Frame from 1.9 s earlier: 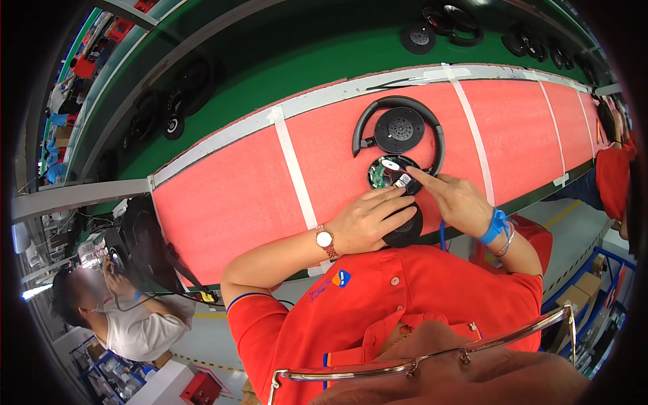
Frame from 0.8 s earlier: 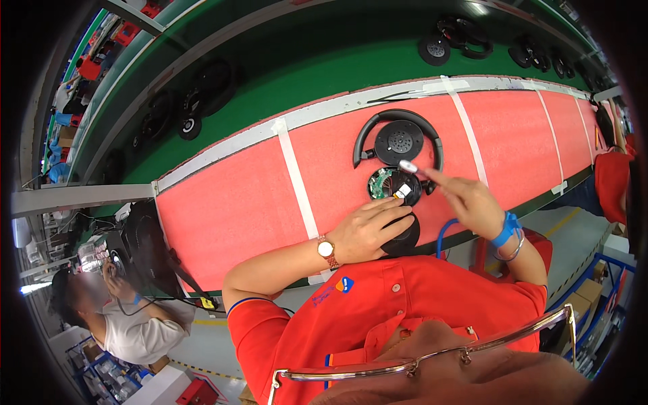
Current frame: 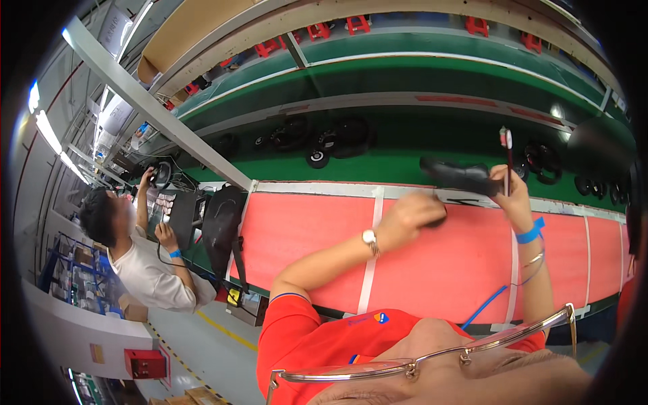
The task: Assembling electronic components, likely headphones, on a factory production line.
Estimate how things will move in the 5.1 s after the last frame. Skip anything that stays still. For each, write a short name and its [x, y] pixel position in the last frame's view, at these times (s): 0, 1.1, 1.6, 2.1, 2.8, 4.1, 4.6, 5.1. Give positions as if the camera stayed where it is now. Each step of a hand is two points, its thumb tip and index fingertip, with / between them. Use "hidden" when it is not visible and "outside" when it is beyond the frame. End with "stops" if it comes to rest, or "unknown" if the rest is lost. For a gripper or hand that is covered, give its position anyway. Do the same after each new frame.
pink and white toothbrush: [508, 162] [508, 173] [470, 187] [476, 192] [479, 181] [488, 248] [457, 253] [451, 261]
black headphones with open earcup: [461, 177] [498, 143] stops
black headphones with open earcup: [344, 137] [357, 137] [394, 148] [443, 174] [431, 189] [459, 224] [454, 225] [455, 228]
left hand: [418, 221]/[440, 213] [357, 165]/[356, 153] [407, 166]/[406, 155] [431, 178]/[421, 162] [426, 182]/[436, 187] [409, 253]/[416, 241] [434, 296]/[442, 289] [438, 299]/[444, 292]
right hand: [490, 198]/[490, 181] [499, 168]/[502, 157] [460, 185]/[448, 191] [469, 186]/[457, 187] [470, 207]/[450, 198] [476, 259]/[471, 260] [476, 274]/[468, 253] [469, 281]/[460, 259]

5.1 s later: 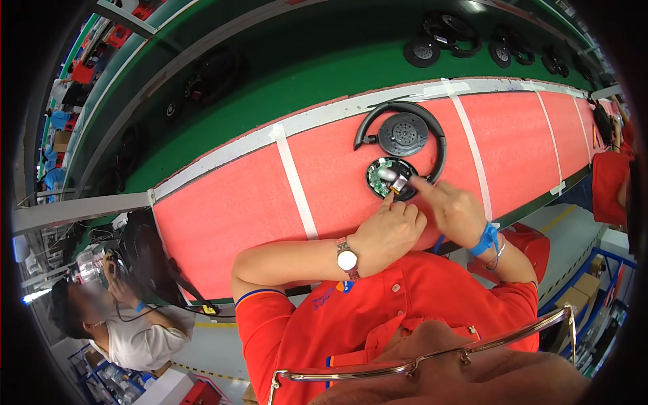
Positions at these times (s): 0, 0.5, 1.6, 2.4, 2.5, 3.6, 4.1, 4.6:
pink and white toothbrush: [405, 182] [416, 172] [470, 46] [444, 36] [470, 33] [549, 305] [547, 349] [552, 289]
black headphones with open earcup: [401, 149] [401, 148] [403, 66] [373, 45] stops
black headphones with open earcup: [211, 77] [211, 77] [211, 77] [211, 77] [211, 77] [262, 67] [272, 65] [278, 63]
left hand: [406, 231]/[410, 221] [405, 229]/[411, 219] [337, 122]/[346, 107] [288, 81]/[260, 60] [272, 85]/[249, 65] [281, 89]/[271, 82] [233, 90]/[229, 72] [229, 76]/[224, 74]
right hand: [435, 199]/[416, 178] [443, 192]/[426, 171] [454, 75]/[453, 63] [426, 29]/[418, 26] [452, 18]/[427, 2] unknown

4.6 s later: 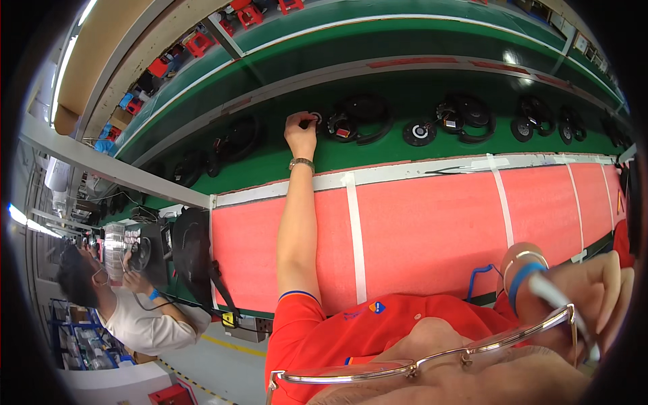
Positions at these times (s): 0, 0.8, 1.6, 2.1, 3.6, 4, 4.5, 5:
pink and white toothbrush: [559, 306] [400, 160] [455, 240] [442, 249] [499, 153] [444, 121] [458, 122] [523, 238]
black headphones with open earcup: [357, 118] [389, 133] [447, 223] [447, 222] [447, 189] [402, 141] [412, 115] [461, 120]
left hand: [314, 119]/[310, 116] [331, 125]/[333, 113] [429, 285]/[432, 269] [426, 282]/[429, 269] [407, 257]/[421, 240] [346, 152]/[352, 145] [361, 138]/[359, 114] [343, 146]/[329, 126]

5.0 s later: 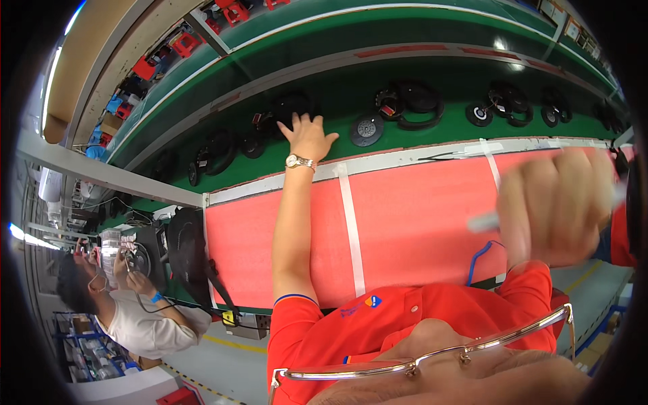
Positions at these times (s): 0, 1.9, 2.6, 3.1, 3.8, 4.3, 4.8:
pink and white toothbrush: [516, 215] [576, 252] [494, 170] [491, 182] [438, 222] [426, 239] [451, 228]
black headphones with open earcup: [285, 113] [305, 106] [484, 164] [456, 197] [440, 202] stops
left hand: [330, 140]/[314, 120] [292, 120]/[288, 114] [414, 198]/[434, 197] [420, 257]/[420, 225] [421, 266]/[420, 248] [422, 268]/[422, 256] [423, 267]/[423, 257]
right hand: [568, 187]/[567, 189] [610, 301]/[613, 304] [483, 162]/[479, 166] [479, 192]/[481, 203] [464, 241]/[448, 222] [454, 259]/[437, 238] [477, 245]/[463, 226]

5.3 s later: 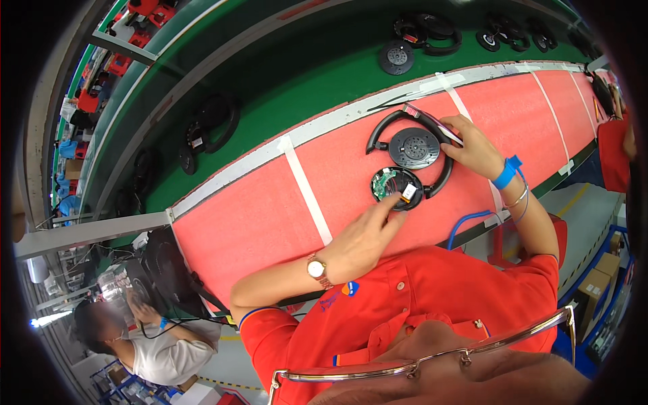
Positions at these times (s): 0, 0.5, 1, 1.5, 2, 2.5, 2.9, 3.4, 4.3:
pink and white toothbrush: [435, 125] [437, 80] [374, 56] [410, 47] [361, 77] [376, 56] [430, 86] [455, 115] [410, 189]
black headphones with open earcup: [410, 158] [418, 151] [321, 86] [380, 37] stops
black headphones with open earcup: [212, 124] [212, 124] [212, 124] [212, 124] [223, 110] [294, 87] [356, 113] [412, 155] [412, 153]
left hand: [385, 236]/[399, 216] [324, 195]/[335, 173] [286, 130]/[285, 115] [287, 117]/[272, 95] [259, 121]/[252, 111] [388, 184]/[381, 161] [260, 105]/[300, 97] [407, 225]/[417, 209] [414, 234]/[422, 220]
right hand: [445, 144]/[442, 122] [432, 116]/[422, 101] [370, 88]/[366, 75] [393, 48]/[391, 41] [347, 87]/[345, 90] [364, 67]/[339, 78] [421, 108]/[408, 106] [447, 147]/[442, 132] [442, 204]/[419, 187]

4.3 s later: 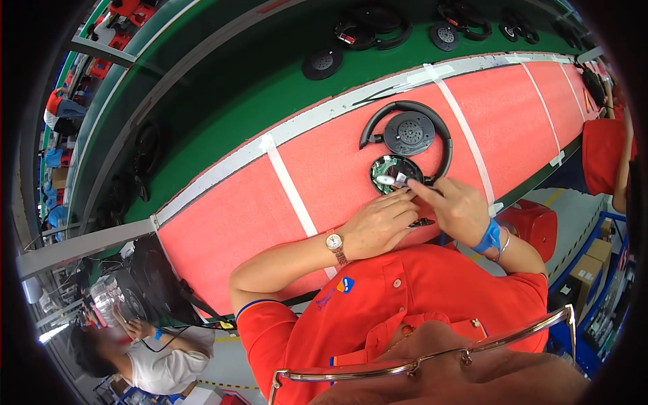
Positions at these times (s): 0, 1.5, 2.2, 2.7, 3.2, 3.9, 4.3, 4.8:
pink and white toothbrush: [403, 184] [457, 92] [349, 31] [356, 44] [342, 65] [312, 56] [394, 73] [434, 110]
black headphones with open earcup: [406, 147] [397, 134] [287, 58] [332, 41] stops
black headphones with open earcup: [147, 150] [147, 150] [147, 150] [147, 150] [164, 133] [214, 113] [283, 136] [388, 151]
left hand: [409, 230]/[416, 216] [408, 215]/[410, 201] [230, 113]/[226, 113] [211, 123]/[204, 110] [199, 124]/[191, 117] [266, 112]/[296, 115] [226, 107]/[258, 90] [397, 234]/[414, 209]
right hand: [437, 199]/[414, 182] [440, 117]/[434, 113] [330, 64]/[336, 50] [348, 52]/[350, 35] [329, 75]/[327, 73] [297, 65]/[297, 69] [391, 95]/[370, 87] [432, 133]/[423, 126]

